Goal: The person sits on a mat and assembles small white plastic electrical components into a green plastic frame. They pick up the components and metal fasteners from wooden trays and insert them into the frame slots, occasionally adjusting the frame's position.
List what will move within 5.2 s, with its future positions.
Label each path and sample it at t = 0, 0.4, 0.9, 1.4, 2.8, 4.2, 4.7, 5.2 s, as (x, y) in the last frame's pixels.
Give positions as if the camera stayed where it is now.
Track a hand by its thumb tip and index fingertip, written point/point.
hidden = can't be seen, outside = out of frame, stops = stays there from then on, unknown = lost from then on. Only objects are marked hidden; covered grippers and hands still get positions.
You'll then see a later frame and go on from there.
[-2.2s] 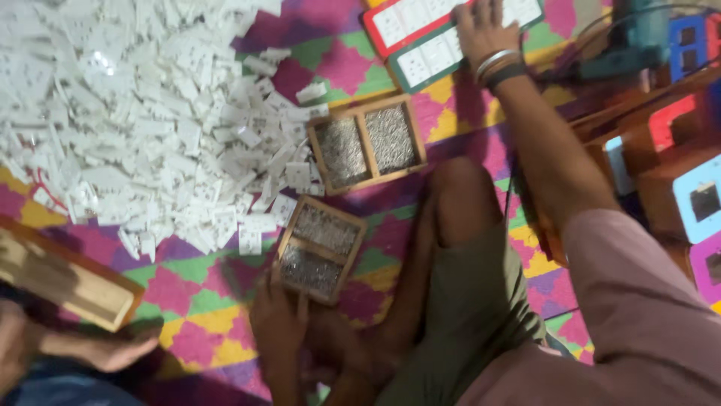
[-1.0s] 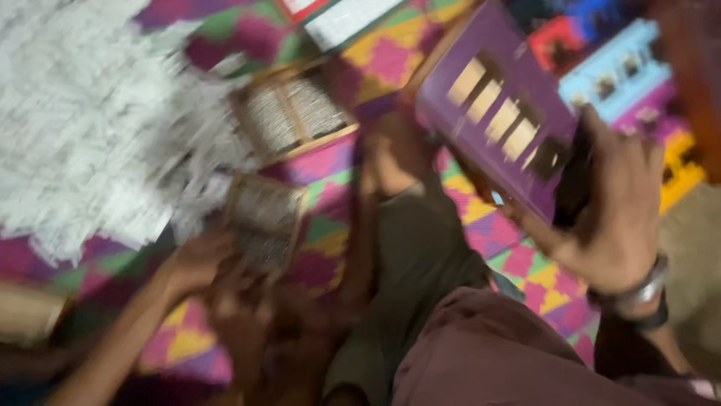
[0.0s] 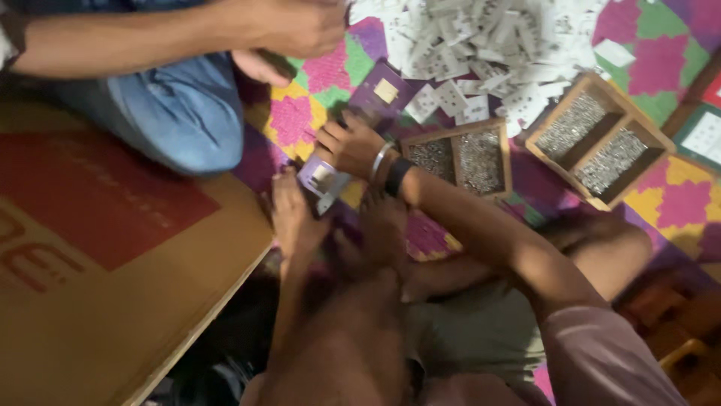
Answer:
purple slotted plastic frame: (354, 133) (358, 134) (340, 131) (366, 104) (504, 90) (450, 107) (460, 97) (500, 106)
white five-hole socket: hidden hidden hidden hidden hidden (385, 143) (395, 143) (427, 156)
left hand: (336, 207)/(287, 168) (341, 200)/(302, 165) (315, 193)/(299, 173) (334, 197)/(320, 141) (423, 141)/(450, 113) (361, 126)/(390, 106) (375, 123)/(408, 109) (415, 141)/(433, 116)
right hand: (326, 152)/(321, 141) (336, 159)/(336, 146) (353, 171)/(353, 147) (382, 176)/(389, 148) (447, 138)/(460, 144) (426, 183)/(425, 165) (444, 179)/(446, 177) (448, 180)/(447, 169)

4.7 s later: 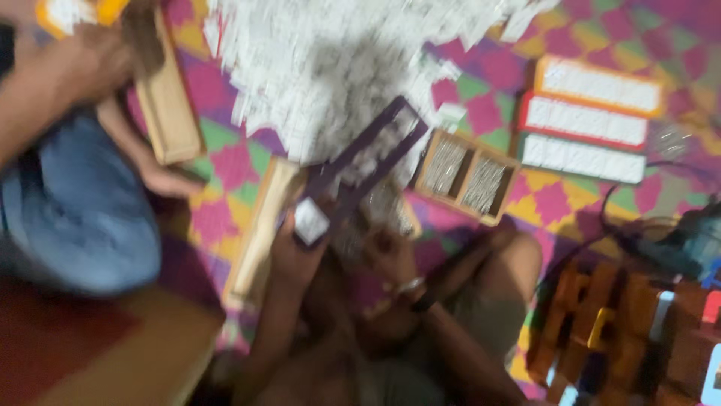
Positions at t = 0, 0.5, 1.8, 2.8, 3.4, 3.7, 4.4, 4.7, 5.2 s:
purple slotted plastic frame: (356, 171) (379, 173) (330, 175) (404, 187) (391, 169) (437, 172) (336, 173) (343, 174) (369, 174)
white five-hole socket: (310, 221) (336, 224) (293, 221) (351, 231) (334, 217) (365, 225) (315, 220) (321, 223) (346, 224)
left hand: (286, 209)/(313, 190) (321, 215)/(332, 191) (284, 213)/(294, 195) (342, 215)/(356, 199) (347, 222)/(340, 199) (351, 240)/(330, 206) (311, 235)/(307, 222) (310, 245)/(314, 237) (346, 236)/(342, 224)
right hand: (364, 240)/(366, 238) (359, 239)/(356, 230) (352, 240)/(349, 226) (353, 222)/(353, 217) (403, 199)/(403, 212) (427, 189)/(422, 194) (415, 198)/(413, 199) (386, 234)/(382, 228) (383, 236)/(383, 231)

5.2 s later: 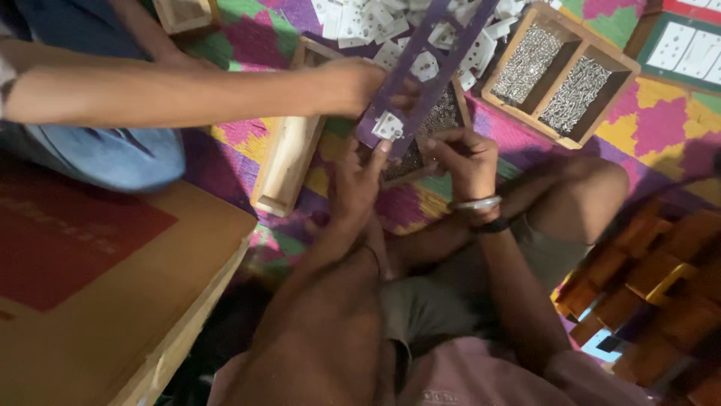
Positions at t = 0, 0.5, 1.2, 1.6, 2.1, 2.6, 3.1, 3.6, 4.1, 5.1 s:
purple slotted plastic frame: (426, 62) (459, 49) (468, 23) (464, 27) (457, 27) (440, 39) (437, 38) (431, 35) (415, 24) (404, 21)
white five-hole socket: (389, 126) (408, 125) (403, 117) (400, 113) (395, 112) (390, 112) (387, 112) (384, 110) (371, 99) (367, 98)
left hand: (388, 142)/(384, 126) (405, 143)/(401, 120) (398, 134)/(389, 107) (392, 131)/(383, 103) (384, 132)/(372, 108) (382, 129)/(374, 109) (380, 128)/(376, 115) (378, 129)/(376, 113) (365, 119)/(356, 101) outside
right hand: (431, 145)/(432, 139) (431, 140)/(426, 138) (422, 138)/(428, 129) (418, 135)/(426, 126) (415, 133)/(420, 125) (399, 128)/(411, 125) (404, 130)/(410, 121) (392, 129)/(406, 117) (375, 160)/(396, 116) (425, 130)/(424, 108)

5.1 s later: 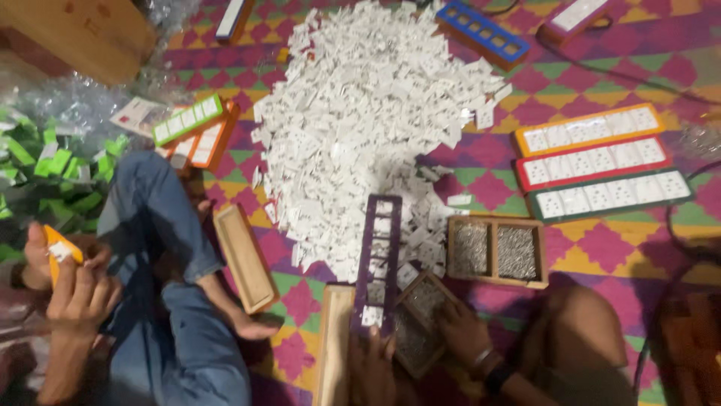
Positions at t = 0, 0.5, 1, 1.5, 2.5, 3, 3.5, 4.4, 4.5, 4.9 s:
purple slotted plastic frame: (377, 265) (399, 267) (394, 267) (400, 264) (417, 265) (433, 268) (436, 272) (439, 265) (441, 262) (431, 266)
white five-hole socket: (372, 316) (393, 312) (386, 315) (392, 314) (414, 321) (429, 325) (433, 328) hidden hidden hidden
left hand: (193, 214)/(181, 204) (385, 306)/(373, 300) (286, 285)/(279, 277) (400, 321)/(391, 314) (419, 336)/(418, 338) (432, 336)/(417, 315) (433, 340)/(416, 316) (422, 319)/(419, 300) (424, 316)/(420, 298) (427, 313)/(418, 295)
right hand: (443, 324)/(433, 308) (442, 322)/(441, 321) (442, 321)/(442, 320) (442, 325)/(439, 322) (455, 323)/(455, 318) (435, 312)/(433, 308) (438, 316)/(437, 314) (426, 292)/(431, 288) (429, 295)/(432, 288) (422, 307)/(422, 311)

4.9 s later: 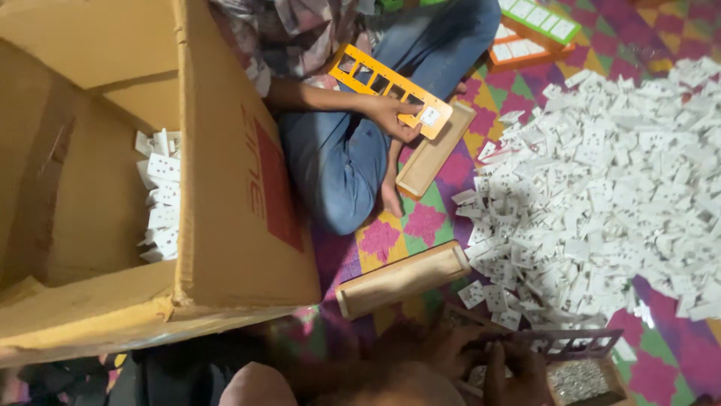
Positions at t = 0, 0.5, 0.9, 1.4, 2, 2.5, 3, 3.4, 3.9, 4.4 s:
purple slotted plastic frame: (546, 345) (539, 352) (564, 348) (570, 356) (563, 355) (514, 331) (509, 353) (516, 362) (498, 332) (481, 306)
wooden tray of bright screws: (586, 381) (586, 381) (586, 381) (586, 381) (586, 381) (586, 381) outside stops
white five-hole socket: hidden hidden (496, 357) (498, 366) (459, 344) (427, 329) (431, 344) (437, 353) (427, 328) (413, 312)
left hand: (495, 357)/(503, 339) (489, 361)/(496, 337) (476, 365)/(484, 341) (487, 375)/(493, 351) (454, 383)/(472, 315) (442, 349)/(449, 296) (439, 359)/(453, 304) (447, 371)/(457, 311) (444, 349)/(438, 293) (434, 335)/(423, 279)
right hand: (493, 347)/(488, 348) (511, 349)/(521, 347) (509, 359)/(527, 364) (516, 369)/(535, 376) (498, 364)/(508, 358) outside outside outside outside (565, 360)/(578, 351)

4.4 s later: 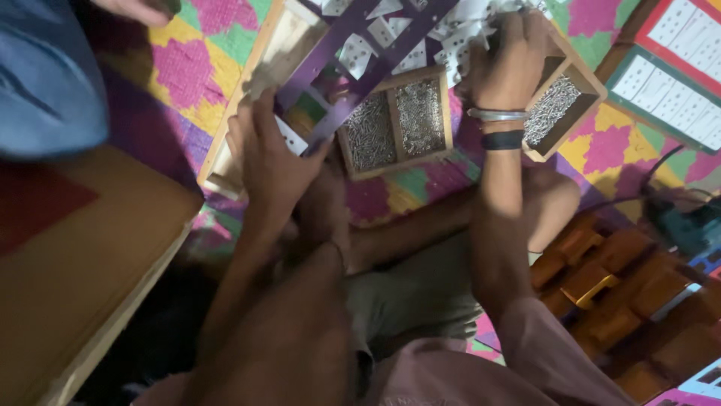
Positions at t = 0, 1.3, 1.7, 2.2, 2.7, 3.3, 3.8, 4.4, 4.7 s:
purple slotted plastic frame: (360, 62) (406, 99) (425, 114) (377, 54) outside (216, 24) (288, 32) (430, 94) (396, 60)
wooden tray of bright screws: (543, 92) (543, 92) (543, 92) (530, 87) outside outside hidden hidden hidden
white five-hole socket: (290, 136) (337, 150) (350, 157) (303, 126) (231, 116) (202, 141) (234, 138) (343, 145) (311, 140)
small white switch: hidden (412, 127) (364, 145) (313, 111) (233, 98) (204, 124) (242, 119) (358, 131) (326, 125)
left hand: (331, 139)/(270, 86) (353, 151)/(325, 90) (366, 164)/(348, 105) (341, 136)/(284, 83) (270, 102)/(195, 72) (242, 123)/(166, 103) (279, 126)/(207, 88) (366, 150)/(340, 91) (359, 145)/(314, 97)
right hand: (483, 48)/(495, 27) (445, 132)/(441, 116) (372, 133)/(363, 118) (557, 105)/(569, 101) outside outside outside (458, 49)/(471, 37) (498, 59)/(520, 48)

